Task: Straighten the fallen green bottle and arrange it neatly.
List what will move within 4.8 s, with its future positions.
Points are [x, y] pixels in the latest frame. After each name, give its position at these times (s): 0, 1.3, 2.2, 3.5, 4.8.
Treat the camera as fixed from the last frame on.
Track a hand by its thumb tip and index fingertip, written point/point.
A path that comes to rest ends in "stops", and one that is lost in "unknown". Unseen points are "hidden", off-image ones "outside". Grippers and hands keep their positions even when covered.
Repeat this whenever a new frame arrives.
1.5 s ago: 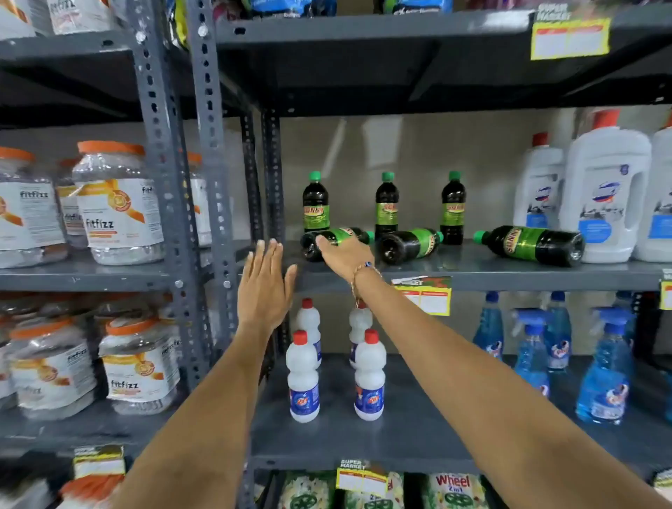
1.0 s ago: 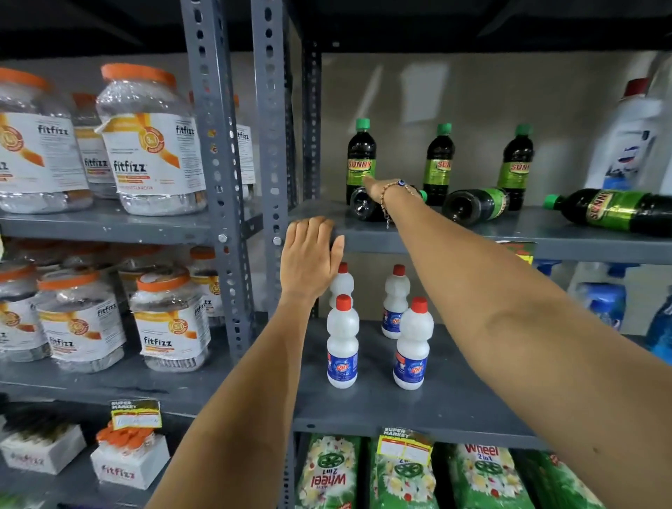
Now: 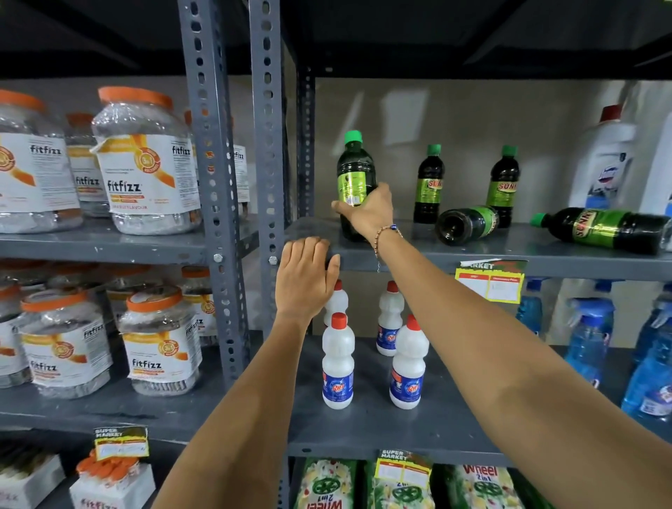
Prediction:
left hand: [331, 252]/[319, 250] [332, 253]/[319, 250] [333, 251]/[319, 249] [334, 254]/[322, 250] [358, 235]/[339, 218]
right hand: [333, 205]/[369, 191] [338, 219]/[376, 204] [343, 231]/[373, 214] [341, 231]/[360, 221] [366, 234]/[371, 228]

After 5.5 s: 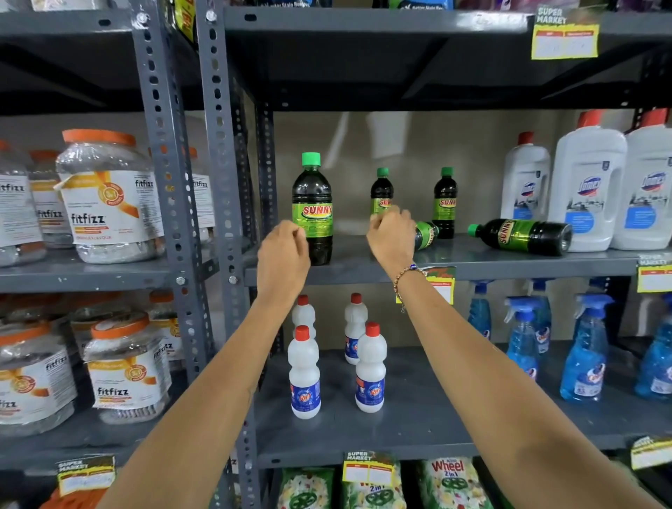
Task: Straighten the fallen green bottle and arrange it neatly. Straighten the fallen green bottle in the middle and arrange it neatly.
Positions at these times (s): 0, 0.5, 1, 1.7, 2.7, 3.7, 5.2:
dark Sunny bottle with green cap: [422, 235] [401, 247] [434, 245] [408, 207] [401, 210] stops
left hand: [298, 229]/[299, 238] [381, 266]/[370, 268] [378, 271]/[366, 263] [378, 271]/[365, 262] [378, 272]/[366, 264] [379, 272]/[365, 264] [404, 249]/[395, 242]
right hand: [376, 214]/[386, 220] [391, 222]/[423, 227] [419, 236]/[428, 234] [399, 216]/[421, 207] [398, 244]/[416, 226] [399, 248]/[414, 226] [415, 244]/[413, 232]

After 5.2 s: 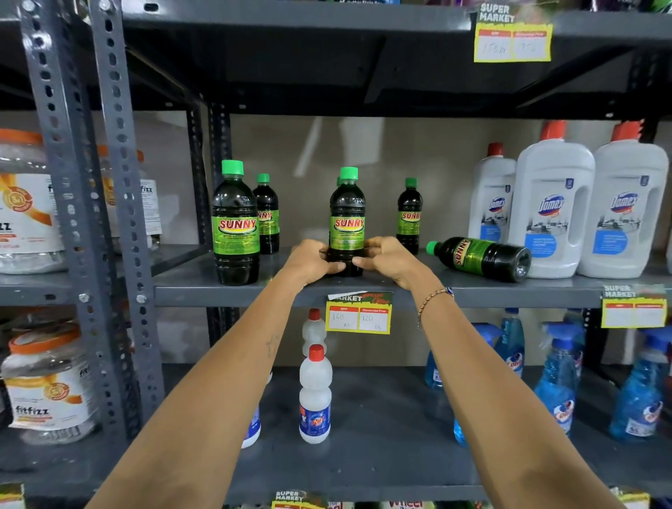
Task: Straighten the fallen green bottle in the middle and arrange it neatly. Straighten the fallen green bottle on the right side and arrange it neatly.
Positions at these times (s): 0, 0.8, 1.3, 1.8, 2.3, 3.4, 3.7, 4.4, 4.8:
dark Sunny bottle with green cap: [479, 257] [479, 257] [467, 256] [464, 260] [446, 248] [435, 224] stops
left hand: [344, 269]/[337, 259] [343, 272]/[330, 260] [420, 282]/[410, 272] [419, 291]/[400, 289] stops
right hand: [355, 263]/[358, 249] [359, 269]/[362, 254] [489, 237]/[487, 237] [467, 237]/[482, 236] [431, 240]/[451, 243] [423, 256]/[445, 242] [424, 254]/[447, 241] [419, 266]/[443, 244] [416, 265]/[446, 244]

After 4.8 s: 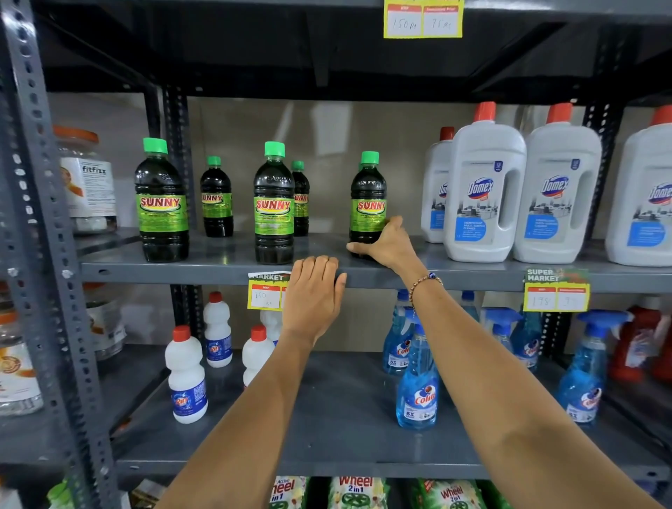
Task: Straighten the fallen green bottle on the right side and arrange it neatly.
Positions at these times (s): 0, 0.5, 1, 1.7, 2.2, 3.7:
left hand: [339, 272]/[329, 266] [339, 272]/[329, 265] [355, 238]/[330, 216] [370, 251]/[356, 237] [365, 253]/[351, 240] [269, 247]/[260, 234]
right hand: [347, 246]/[383, 227] [348, 247]/[380, 229] [370, 251]/[395, 224] [373, 256]/[382, 237] [382, 253]/[399, 236] [280, 249]/[288, 234]

